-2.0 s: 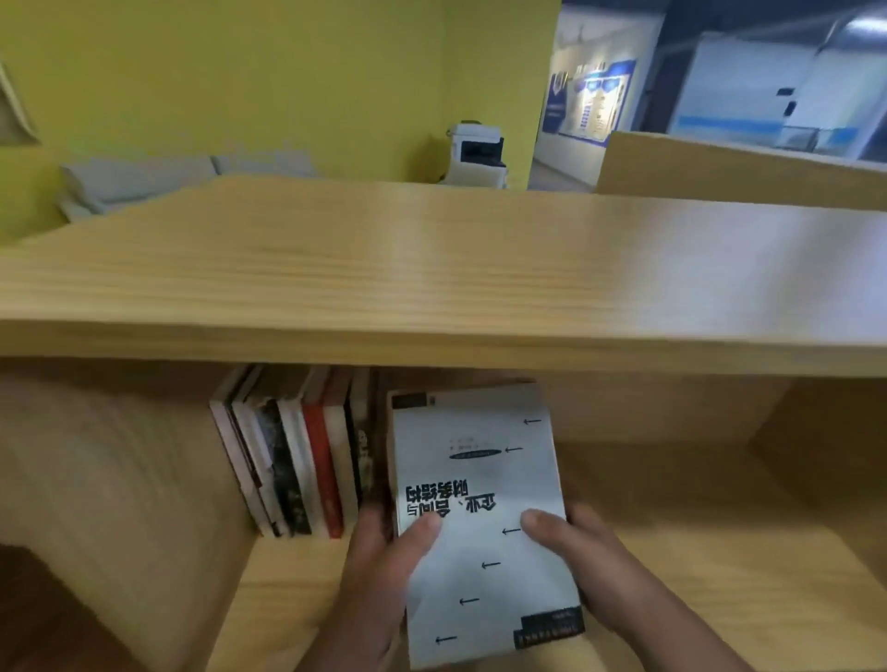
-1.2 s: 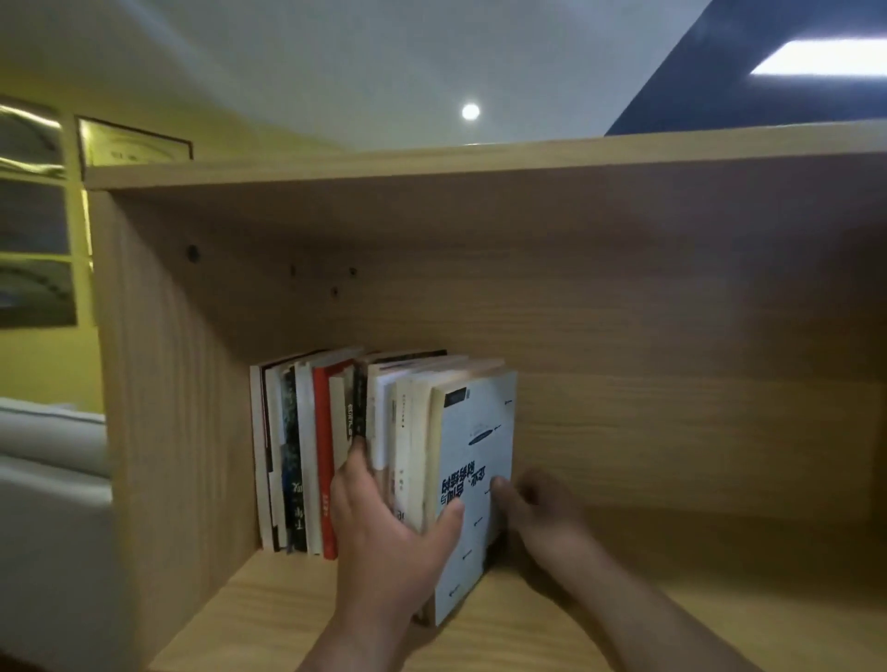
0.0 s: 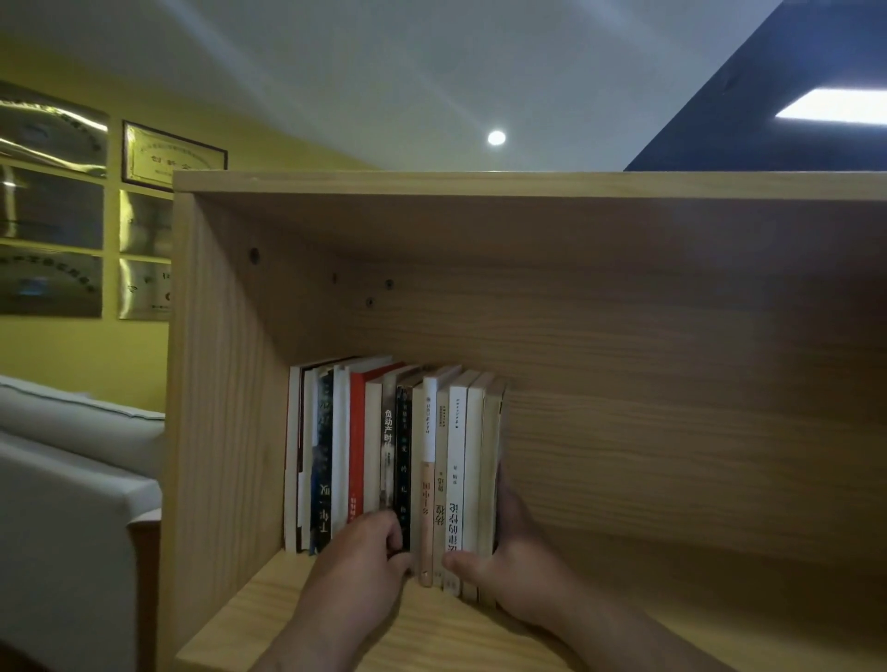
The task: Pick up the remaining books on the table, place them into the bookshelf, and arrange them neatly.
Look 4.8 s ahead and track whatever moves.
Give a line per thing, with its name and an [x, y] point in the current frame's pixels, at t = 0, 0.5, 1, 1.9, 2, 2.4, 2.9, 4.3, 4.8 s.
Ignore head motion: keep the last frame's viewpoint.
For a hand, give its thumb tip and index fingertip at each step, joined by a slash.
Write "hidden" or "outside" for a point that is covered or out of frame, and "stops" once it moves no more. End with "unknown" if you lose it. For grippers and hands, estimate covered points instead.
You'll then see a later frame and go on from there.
stack of pale paperbacks: [455, 485] [470, 480] [463, 489] [479, 471] stops
pair of light blue and leaf-patterned books: [484, 492] [485, 483] [488, 485] [522, 480] [529, 480] [544, 476] [557, 485] [491, 497] [485, 489]
left hand: [423, 544]/[409, 552] [414, 536]/[442, 470] [412, 533]/[439, 473] [457, 543]/[479, 468] [456, 545]/[478, 471] [458, 563]/[480, 479] [523, 479]/[530, 461] [506, 541]/[492, 446] [437, 515]/[435, 527]
right hand: [439, 558]/[491, 443] [443, 552]/[497, 447] [455, 535]/[500, 450] [500, 505]/[527, 461] [517, 496]/[540, 463] [563, 473]/[579, 456] [598, 477]/[576, 463] [504, 507]/[502, 475] [471, 565]/[486, 483]

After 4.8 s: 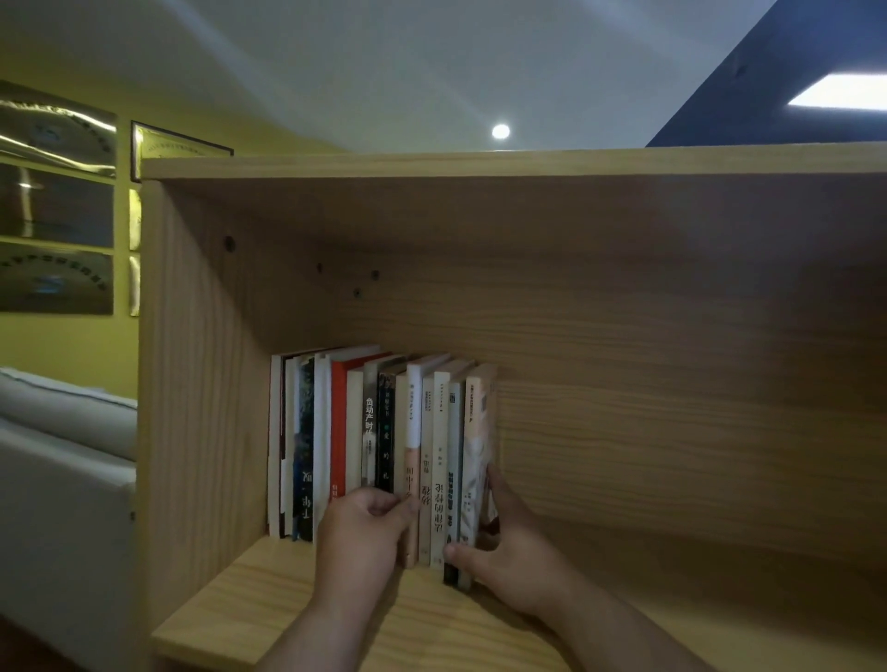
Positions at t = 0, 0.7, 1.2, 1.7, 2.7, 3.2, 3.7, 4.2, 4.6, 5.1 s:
pair of light blue and leaf-patterned books: [467, 477] [449, 471] stops
blue book: [401, 443] [401, 443] [401, 470] [402, 461] [356, 493] [318, 527] [453, 522] [558, 485] [471, 481] [479, 470]
left hand: [417, 502]/[415, 514] [422, 487]/[412, 455] [423, 404]/[416, 342] [422, 409]/[412, 357] [350, 484]/[336, 457] [289, 509]/[278, 469] [413, 488]/[419, 471] [411, 491]/[380, 446] [407, 487]/[377, 445] [404, 491]/[373, 439]
right hand: [449, 550]/[465, 470] [439, 537]/[468, 440] [440, 532]/[477, 440] [439, 535]/[472, 448] [449, 532]/[484, 441] [437, 532]/[464, 451] [462, 513]/[461, 479] [559, 486]/[560, 486] [451, 487]/[479, 436] [428, 527]/[479, 443]

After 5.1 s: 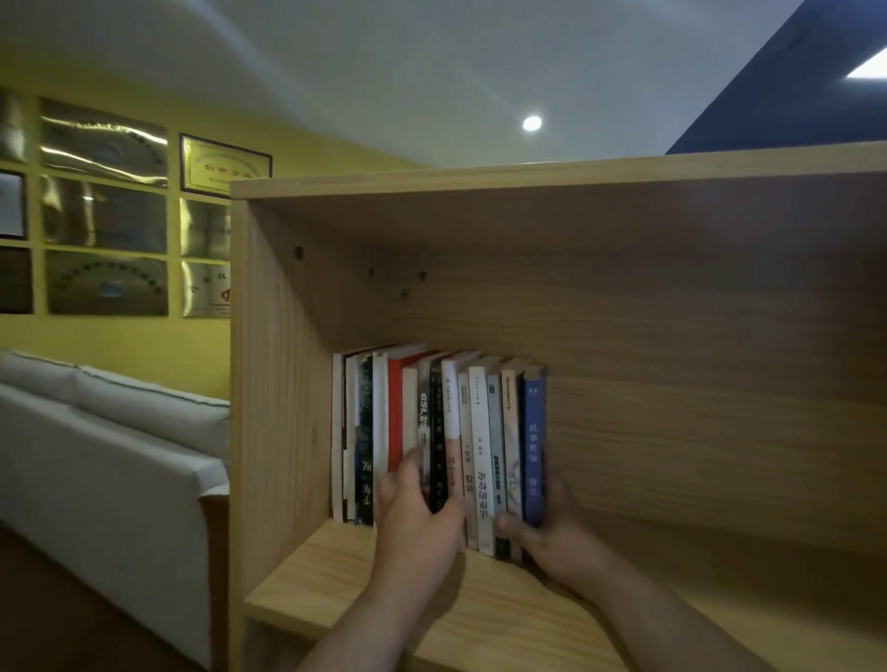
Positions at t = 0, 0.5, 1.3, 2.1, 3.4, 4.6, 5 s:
orange and black book: [410, 423] [411, 461] [405, 460] [342, 472] [633, 449] [536, 457] [534, 463]
white book: [381, 430] [381, 430] [381, 430] [381, 430] [381, 430] [381, 430] [384, 449]
left hand: [461, 480]/[429, 432] [419, 401]/[415, 368] [424, 465]/[408, 435] [343, 502]/[324, 464] [464, 475]/[419, 427] [404, 412]/[383, 364] [404, 381]/[382, 347]
right hand: [483, 514]/[527, 437] [489, 523]/[531, 434] [485, 523]/[529, 432] [499, 496]/[529, 433] [642, 476]/[646, 457] [520, 497]/[533, 443] [521, 498]/[536, 443]

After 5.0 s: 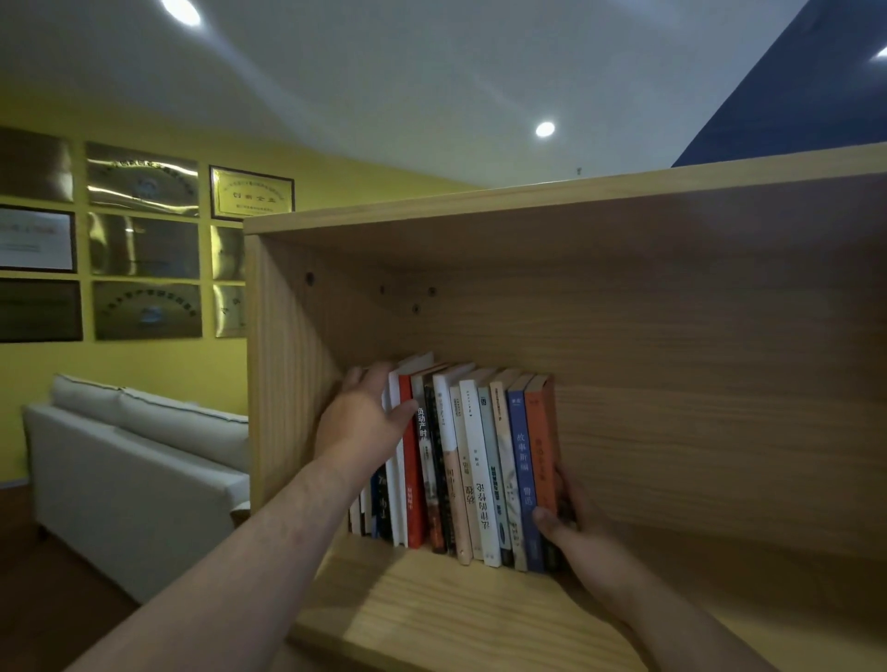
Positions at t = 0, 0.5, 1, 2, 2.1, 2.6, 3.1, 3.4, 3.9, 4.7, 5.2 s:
white book: [395, 464] [386, 472] [334, 499] [594, 469] [584, 477] [553, 472] stops
pair of white-blue and red books: [358, 506] [358, 506] [358, 506] [358, 506] [358, 506] [358, 506] [358, 506] [358, 468] [358, 461] [359, 464] [352, 476]
left hand: [412, 397]/[391, 364] [390, 426]/[369, 395] [312, 494]/[313, 487] [484, 534]/[434, 443] [484, 532]/[435, 443] [479, 530]/[433, 443] [398, 426]/[386, 375] [365, 419]/[378, 388] [368, 398]/[359, 374] [375, 394]/[359, 368] [372, 390]/[335, 379]
right hand: [532, 511]/[547, 454] [528, 508]/[546, 451] [524, 513]/[542, 455] [595, 487]/[604, 477] [566, 492]/[581, 472] [548, 491]/[549, 461] [547, 497]/[557, 465] stops

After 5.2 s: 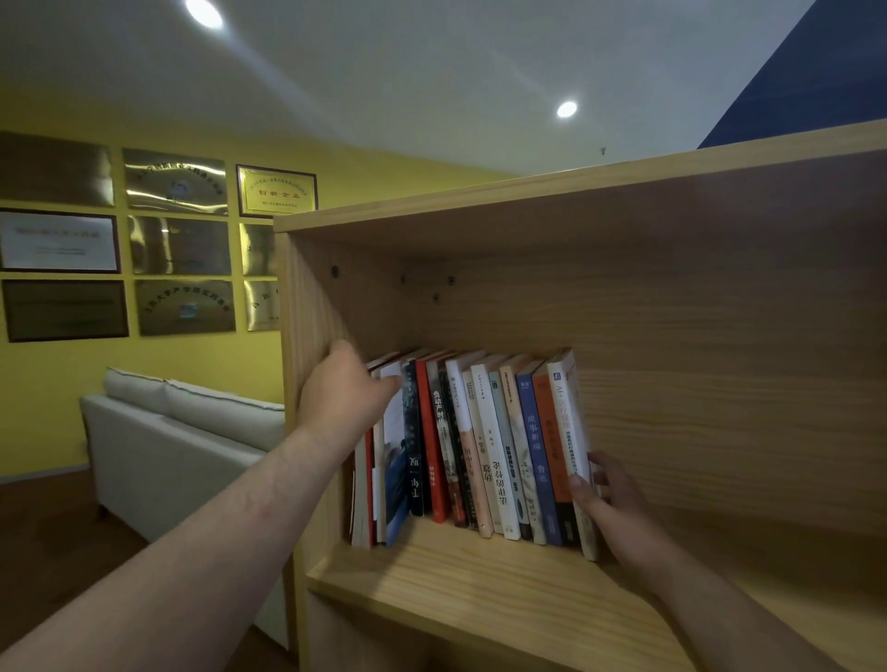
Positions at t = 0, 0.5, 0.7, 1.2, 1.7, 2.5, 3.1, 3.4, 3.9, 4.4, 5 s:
stack of pale paperbacks: [482, 449] [482, 449] [482, 449] [482, 449] [482, 449] [482, 449] [482, 449] [482, 449] [445, 442] stops
pair of light blue and leaf-patterned books: [517, 454] [517, 454] [517, 454] [517, 454] [517, 454] [517, 454] [517, 454] [517, 454] [483, 447] [475, 445] [472, 446]
blue book: [539, 459] [539, 459] [539, 459] [539, 459] [539, 459] [539, 459] [539, 459] [539, 459] [503, 450] [495, 450] [492, 449]
orange and black book: [557, 459] [557, 459] [557, 459] [557, 459] [557, 459] [557, 459] [557, 459] [557, 459] [519, 450] [511, 451] [509, 449]
white book: [575, 454] [575, 454] [575, 454] [575, 454] [575, 454] [575, 454] [575, 454] [575, 454] [534, 449] [526, 449] [525, 445]
pair of white-blue and red books: [380, 454] [374, 455] [366, 460] [368, 487] [489, 504] [617, 460] [559, 456] [561, 451] [559, 445] [548, 446] [548, 440]
left hand: [396, 375]/[362, 366] [392, 456]/[364, 446] [381, 461]/[350, 452] [365, 500]/[325, 469] [449, 494]/[444, 454] [513, 562]/[493, 544] [510, 549]/[492, 544] [466, 504]/[445, 468] [451, 479]/[415, 436] [438, 466]/[419, 410] [434, 463]/[418, 408]
right hand: [569, 475]/[579, 446] [565, 477]/[579, 448] [568, 477]/[580, 447] [521, 469]/[537, 441] [563, 458]/[542, 472] [615, 478]/[637, 450] [548, 532]/[568, 448] [541, 518]/[563, 453] [535, 519]/[553, 455] [525, 513]/[542, 450] [518, 526]/[542, 440]

